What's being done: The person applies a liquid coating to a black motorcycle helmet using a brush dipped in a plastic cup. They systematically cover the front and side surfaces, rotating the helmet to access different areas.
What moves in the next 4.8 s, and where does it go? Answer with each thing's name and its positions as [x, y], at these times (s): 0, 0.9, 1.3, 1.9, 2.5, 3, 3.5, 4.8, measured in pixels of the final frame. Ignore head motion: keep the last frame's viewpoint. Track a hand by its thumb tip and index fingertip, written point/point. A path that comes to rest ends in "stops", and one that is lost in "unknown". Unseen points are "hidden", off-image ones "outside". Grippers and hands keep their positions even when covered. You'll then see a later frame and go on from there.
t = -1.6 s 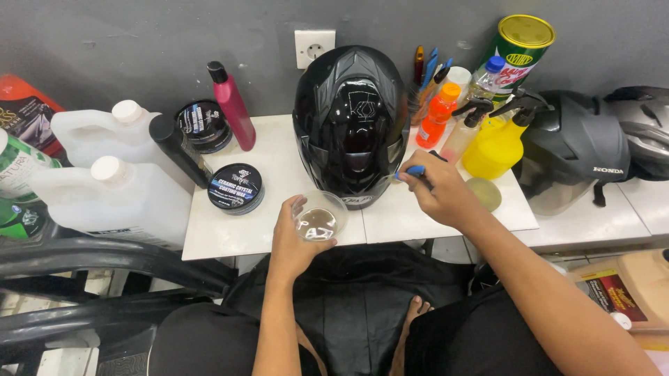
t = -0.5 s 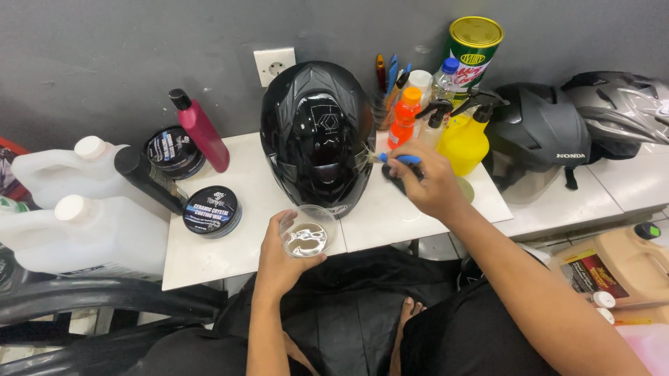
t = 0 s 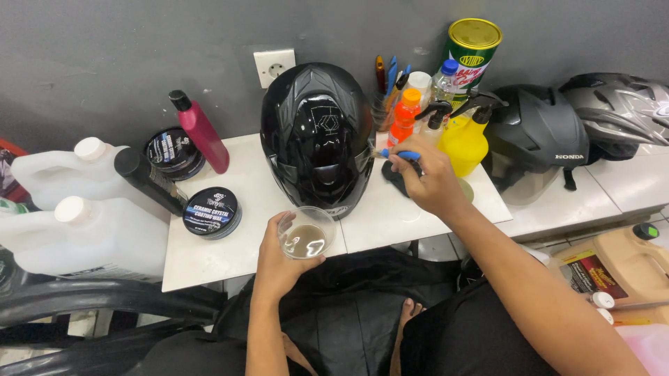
blue-handled paintbrush: [391, 154] [369, 183] [368, 186] [366, 191] [362, 193] [375, 177] [380, 175] [389, 149]
right hand: [390, 158]/[389, 160] [366, 183]/[366, 188] [361, 185]/[362, 187] [365, 187]/[364, 188] [359, 189]/[359, 191] [373, 175]/[373, 177] [379, 168]/[378, 170] [389, 155]/[385, 158]

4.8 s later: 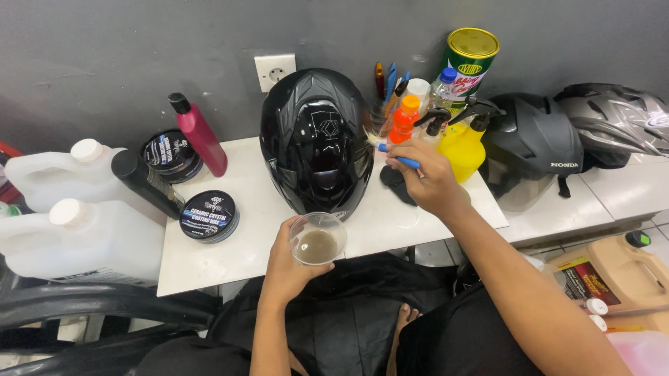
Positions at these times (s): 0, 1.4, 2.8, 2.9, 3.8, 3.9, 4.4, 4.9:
clear plastic cup: [318, 240] [317, 241] [317, 240] [318, 241] [317, 241] [320, 241] [331, 247] [330, 247]
blue-handled paintbrush: [390, 153] [392, 157] [381, 167] [379, 174] [388, 177] [395, 178] [396, 136] [396, 155]
left hand: [336, 270]/[302, 219] [336, 271]/[304, 219] [336, 271]/[304, 219] [336, 270]/[304, 219] [337, 272]/[305, 219] [339, 273]/[306, 221] [347, 279]/[320, 221] [345, 280]/[319, 221]
right hand: [390, 158]/[386, 161] [392, 160]/[391, 165] [381, 168]/[381, 171] [380, 171]/[381, 177] [387, 157]/[387, 168] [396, 145]/[387, 159] [377, 105]/[376, 117] [373, 126]/[376, 137]

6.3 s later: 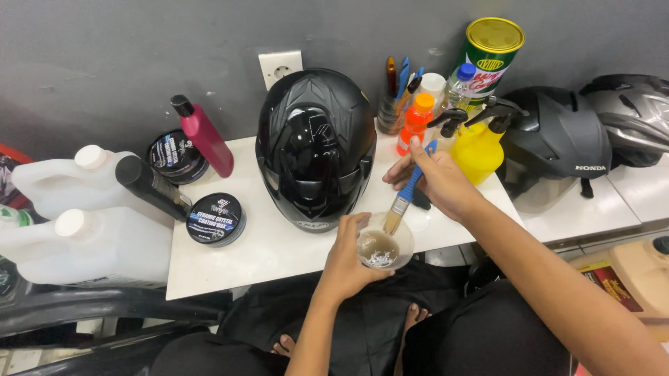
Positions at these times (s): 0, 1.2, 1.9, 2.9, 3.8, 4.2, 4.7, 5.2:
clear plastic cup: [384, 243] [415, 206] stops
blue-handled paintbrush: [410, 188] [422, 190] stops
left hand: [393, 278]/[369, 216] [435, 237]/[389, 186] [419, 226]/[381, 193] [347, 217]/[279, 189] [271, 184]/[262, 170] [274, 173]/[266, 159] [321, 192]/[298, 167] [442, 250]/[402, 197]
right hand: [413, 137]/[389, 171] [407, 190]/[422, 183] [421, 183]/[445, 177] [379, 101]/[368, 101] [377, 110]/[376, 106] [380, 115]/[382, 110] [398, 136]/[401, 118] [433, 177]/[452, 193]

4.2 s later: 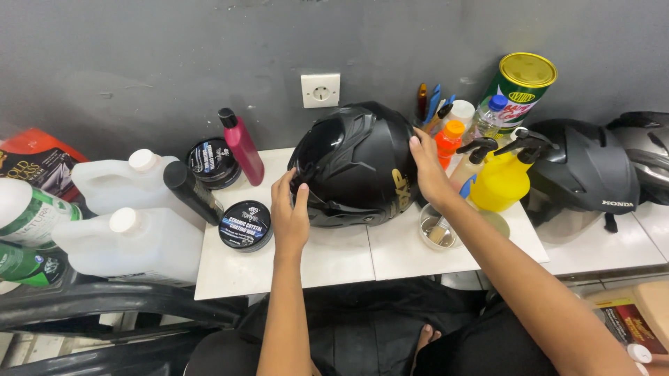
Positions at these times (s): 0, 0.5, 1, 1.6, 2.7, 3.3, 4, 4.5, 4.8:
clear plastic cup: [441, 227] [441, 227] [441, 227] [439, 228] [382, 256] [384, 255] [384, 258] [381, 257] [378, 256]
blue-handled paintbrush: [448, 214] [448, 214] [449, 212] [449, 215] [405, 240] [403, 240] [399, 243] [398, 244] [412, 239]
left hand: [304, 184]/[296, 170] [349, 206]/[330, 180] [463, 272]/[426, 216] [452, 253]/[416, 202] [405, 289]/[366, 226] [406, 286]/[368, 226] [403, 289]/[372, 230] [401, 288]/[367, 230] [402, 289]/[365, 230]
right hand: [410, 136]/[410, 130] [425, 156]/[429, 139] [456, 198]/[474, 216] [442, 208]/[451, 211] [405, 240]/[403, 239] [404, 241]/[397, 239] [396, 238]/[388, 239] [397, 238]/[393, 241] [406, 239]/[398, 242]

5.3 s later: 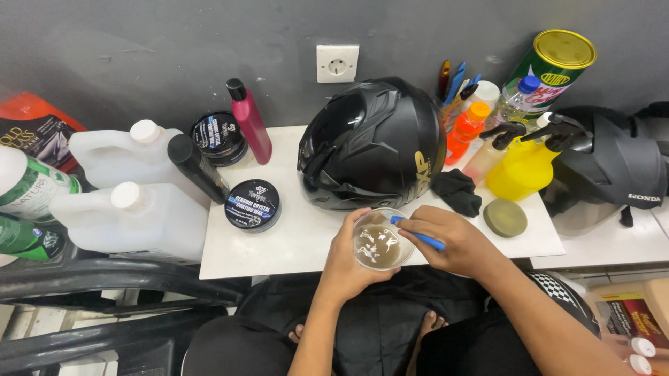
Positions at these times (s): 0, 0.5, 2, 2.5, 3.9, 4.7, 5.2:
blue-handled paintbrush: [410, 229] [396, 216] [454, 176] [421, 181] [468, 140] [481, 150] [408, 156]
right hand: [403, 231]/[396, 227] [399, 210]/[392, 214] [443, 176]/[442, 170] [418, 190]/[416, 179] [467, 143]/[464, 133] [473, 152]/[475, 141] [404, 162]/[400, 153]

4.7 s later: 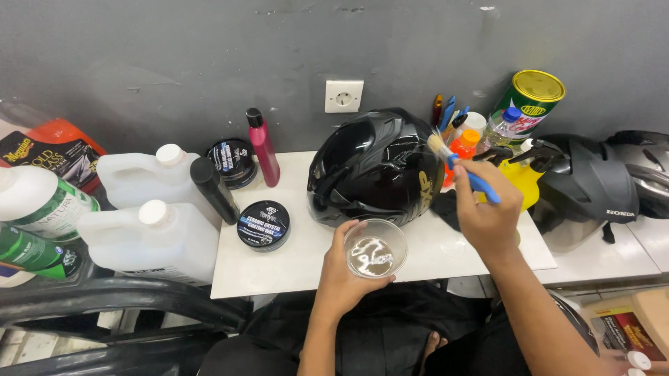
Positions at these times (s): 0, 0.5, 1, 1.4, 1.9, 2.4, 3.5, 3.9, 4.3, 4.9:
clear plastic cup: [374, 251] [372, 250] [375, 251] [373, 250] [370, 250] [366, 251] [357, 246] stops
blue-handled paintbrush: [461, 168] [399, 174] [384, 188] [439, 150] [402, 180] [369, 204] [397, 203] [381, 206] [366, 219] [380, 218]
left hand: [394, 281]/[362, 224] [393, 280]/[358, 224] [396, 281]/[361, 224] [395, 281]/[359, 224] [392, 280]/[358, 222] [389, 278]/[354, 222] [380, 273]/[338, 219] stops
right hand: [455, 170]/[456, 161] [395, 179]/[391, 171] [379, 200]/[377, 188] [432, 154]/[432, 147] [401, 183]/[397, 179] [365, 216]/[363, 204] [392, 210]/[388, 204] [374, 210]/[373, 204] [364, 229]/[360, 222] [377, 229]/[372, 223]

